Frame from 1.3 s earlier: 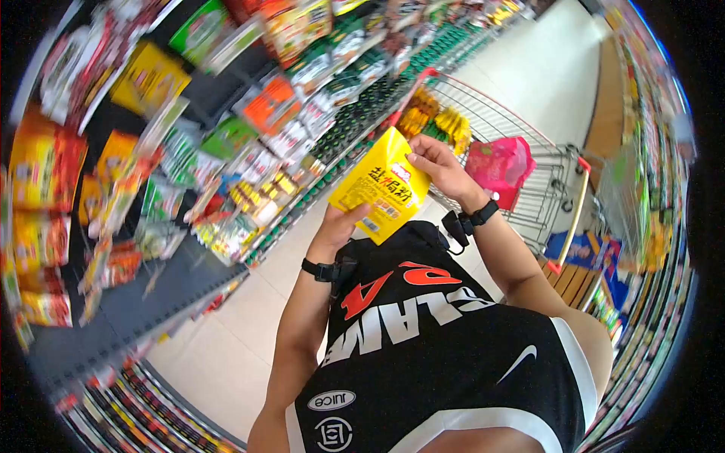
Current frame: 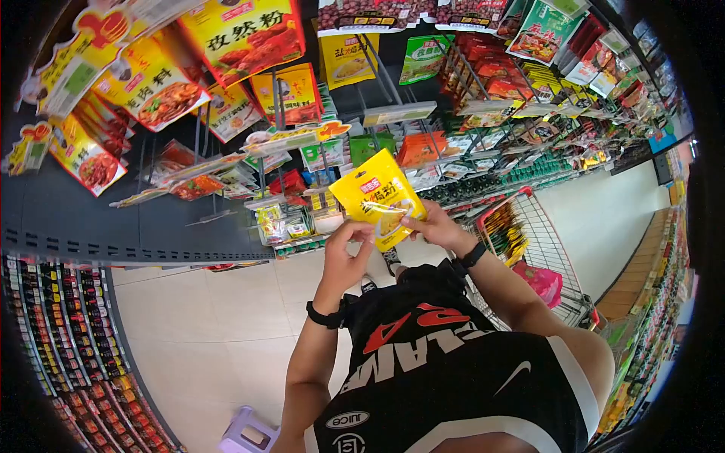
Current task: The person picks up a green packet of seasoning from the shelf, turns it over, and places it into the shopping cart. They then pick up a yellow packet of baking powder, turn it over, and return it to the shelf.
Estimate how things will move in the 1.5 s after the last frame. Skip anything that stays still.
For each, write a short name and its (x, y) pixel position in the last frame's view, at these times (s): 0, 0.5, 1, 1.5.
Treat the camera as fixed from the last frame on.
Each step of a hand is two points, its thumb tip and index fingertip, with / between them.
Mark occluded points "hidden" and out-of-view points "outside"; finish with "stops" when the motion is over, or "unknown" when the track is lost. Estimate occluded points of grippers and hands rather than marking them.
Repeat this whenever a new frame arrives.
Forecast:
yellow seasoning powder packet: (378, 199) (390, 150) (385, 141) (387, 133)
left hand: (372, 236)/(370, 227) (399, 163)/(375, 127) (408, 166)/(386, 135) (408, 156)/(393, 127)
right hand: (404, 220)/(396, 213) (408, 172)/(402, 163) (405, 160)/(399, 152) (408, 154)/(401, 145)

